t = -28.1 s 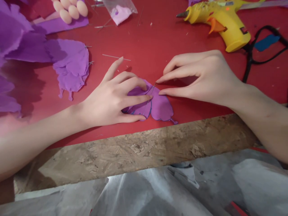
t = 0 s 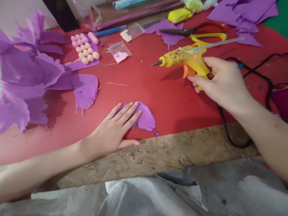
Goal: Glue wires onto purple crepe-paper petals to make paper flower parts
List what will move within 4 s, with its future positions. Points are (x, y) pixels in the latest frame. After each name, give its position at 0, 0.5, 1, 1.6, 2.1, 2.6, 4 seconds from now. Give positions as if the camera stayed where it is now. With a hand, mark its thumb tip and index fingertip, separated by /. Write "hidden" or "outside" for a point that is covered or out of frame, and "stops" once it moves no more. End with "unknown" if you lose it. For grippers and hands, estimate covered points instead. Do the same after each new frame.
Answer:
yellow hot glue gun: (191, 55) (186, 61) (182, 64) (175, 67) (175, 67) (175, 67) hidden
layered purple crepe-paper petal with wire: (139, 116) (138, 116) (138, 116) (138, 116) (129, 113) (130, 105) (127, 90)
left hand: (139, 146)/(141, 111) (141, 151)/(144, 114) (140, 147)/(143, 114) (125, 113)/(134, 102) (132, 113)/(127, 114) (130, 108)/(129, 107) (125, 102)/(121, 110)
right hand: (186, 80)/(186, 75) (187, 75)/(192, 63) (182, 79)/(189, 65) (147, 112)/(147, 109) (129, 100)/(133, 100) (125, 107)/(126, 105) (134, 80)/(135, 83)

